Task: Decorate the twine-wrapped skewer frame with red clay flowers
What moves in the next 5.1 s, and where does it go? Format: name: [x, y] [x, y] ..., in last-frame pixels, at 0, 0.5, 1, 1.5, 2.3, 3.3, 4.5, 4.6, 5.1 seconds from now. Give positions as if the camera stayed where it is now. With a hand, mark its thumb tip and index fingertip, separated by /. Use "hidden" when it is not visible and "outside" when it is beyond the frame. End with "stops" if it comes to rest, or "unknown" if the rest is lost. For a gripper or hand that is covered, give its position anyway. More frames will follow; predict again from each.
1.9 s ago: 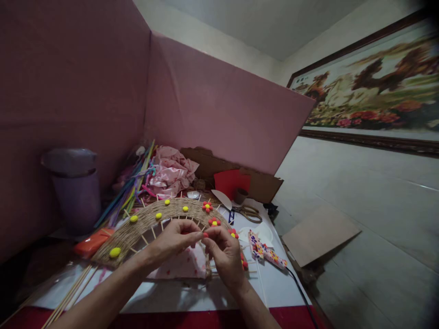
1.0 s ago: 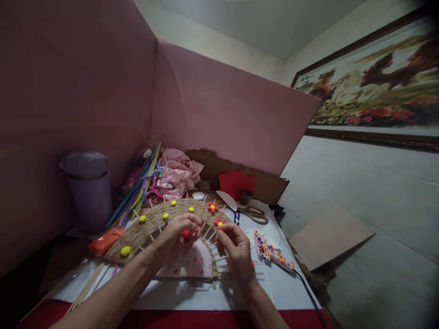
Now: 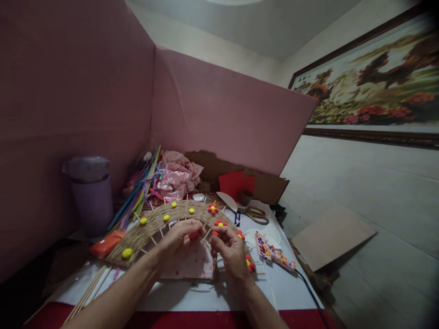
red clay lump: [193, 235] [196, 241] [199, 247] [198, 248] [197, 248] [196, 249] hidden hidden hidden
small red clay petal: [215, 233] [207, 239] stops
left hand: [204, 228]/[203, 231] [210, 230]/[206, 242] [211, 231]/[204, 246] stops
right hand: [212, 236]/[213, 232] [207, 241]/[207, 238] [208, 241]/[208, 238] [206, 243]/[207, 236] [209, 241]/[209, 237] [208, 242]/[208, 239] [211, 238]/[209, 241] stops

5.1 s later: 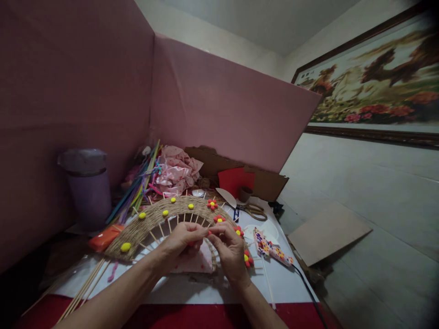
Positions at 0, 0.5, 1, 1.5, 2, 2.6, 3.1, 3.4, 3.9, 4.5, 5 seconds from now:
small red clay petal: [208, 232] [208, 232] [208, 232] [200, 208] [195, 205] [193, 206] hidden hidden hidden [194, 206] [194, 206]
left hand: [209, 228]/[200, 240] [208, 224]/[200, 239] [210, 226]/[202, 238] [188, 220]/[187, 224] [185, 224]/[187, 227] [185, 224]/[190, 222] stops
right hand: [210, 234]/[209, 234] [210, 234]/[208, 234] [209, 235]/[207, 234] [202, 208]/[202, 207] [197, 203]/[196, 204] [196, 204]/[194, 206] [199, 208]/[194, 204] [198, 210]/[192, 206] [198, 210]/[192, 206] [199, 205]/[196, 204] [197, 205]/[195, 205]

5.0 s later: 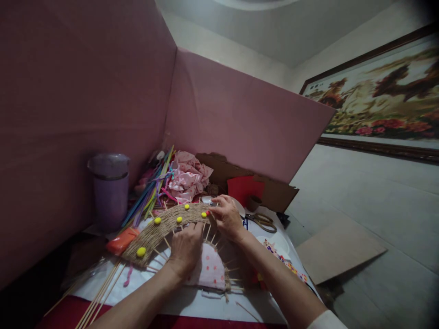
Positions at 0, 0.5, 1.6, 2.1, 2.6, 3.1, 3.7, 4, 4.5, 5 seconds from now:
left hand: [197, 232]/[202, 231] [197, 232]/[202, 231] [220, 241]/[229, 233] [207, 226]/[210, 229] [199, 226]/[198, 230] [202, 224]/[200, 229] [221, 249]/[231, 238] [227, 243]/[223, 243] [221, 243]/[216, 238] [226, 245]/[222, 247]
right hand: [209, 213]/[207, 212] [208, 213]/[205, 212] [223, 260]/[220, 249] [225, 248]/[223, 246] [213, 212]/[212, 214] [216, 211]/[215, 213] [222, 249]/[218, 245] [223, 247]/[221, 248] [222, 244]/[220, 247] [227, 248]/[224, 250]

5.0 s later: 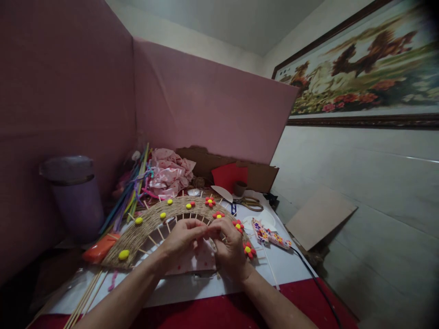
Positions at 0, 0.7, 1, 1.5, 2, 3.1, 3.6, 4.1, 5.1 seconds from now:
small red clay petal: [205, 230] [204, 231] [204, 232] [214, 223] [214, 226] [208, 228] [203, 218] [197, 216] [185, 194]
left hand: [210, 229]/[207, 232] [207, 232]/[203, 229] [206, 234]/[202, 229] [205, 219]/[203, 227] [211, 225]/[207, 230] [215, 230]/[210, 232] [204, 221]/[203, 217] [199, 215]/[200, 219] [187, 195]/[186, 196]
right hand: [212, 232]/[209, 234] [207, 234]/[206, 235] [206, 237]/[203, 239] [216, 221]/[214, 225] [216, 221]/[216, 228] [220, 219]/[212, 236] [211, 230]/[208, 242] [207, 237]/[206, 248] [197, 235]/[197, 247]

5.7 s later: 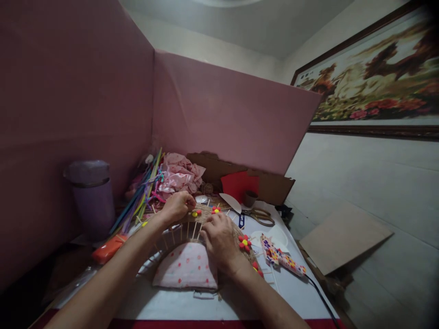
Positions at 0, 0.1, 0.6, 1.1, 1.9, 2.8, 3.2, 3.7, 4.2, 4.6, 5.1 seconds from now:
left hand: [193, 207]/[196, 207] [194, 208]/[196, 208] [195, 208]/[196, 212] [190, 208]/[196, 208] [191, 212]/[193, 211] [193, 219]/[198, 213] [195, 219]/[200, 213] [197, 218]/[199, 215] [200, 214]/[198, 215] stops
right hand: [201, 231]/[203, 233] [202, 232]/[204, 232] [202, 231]/[203, 232] [202, 231]/[203, 231] [202, 232]/[203, 233] [202, 232]/[204, 231] [203, 232]/[204, 231] [203, 231]/[204, 230] [204, 211]/[203, 210] stops

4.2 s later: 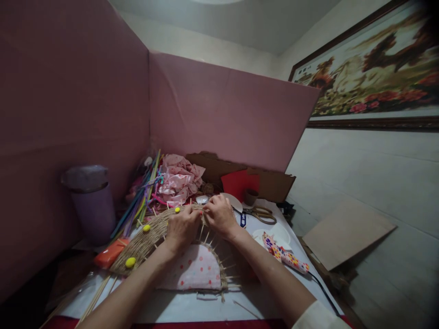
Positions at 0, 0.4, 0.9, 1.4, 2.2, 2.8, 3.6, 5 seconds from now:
left hand: [201, 215]/[199, 216] [199, 215]/[198, 215] [199, 214]/[197, 216] [200, 214]/[198, 216] [202, 211]/[203, 209] [199, 204]/[197, 208] [196, 220]/[199, 220] [195, 222]/[200, 218]
right hand: [205, 212]/[204, 211] [203, 215]/[202, 213] [202, 213]/[202, 212] [204, 210]/[204, 210] [205, 203]/[201, 202] [214, 208]/[205, 209] [206, 215]/[202, 212] [206, 214]/[202, 214]

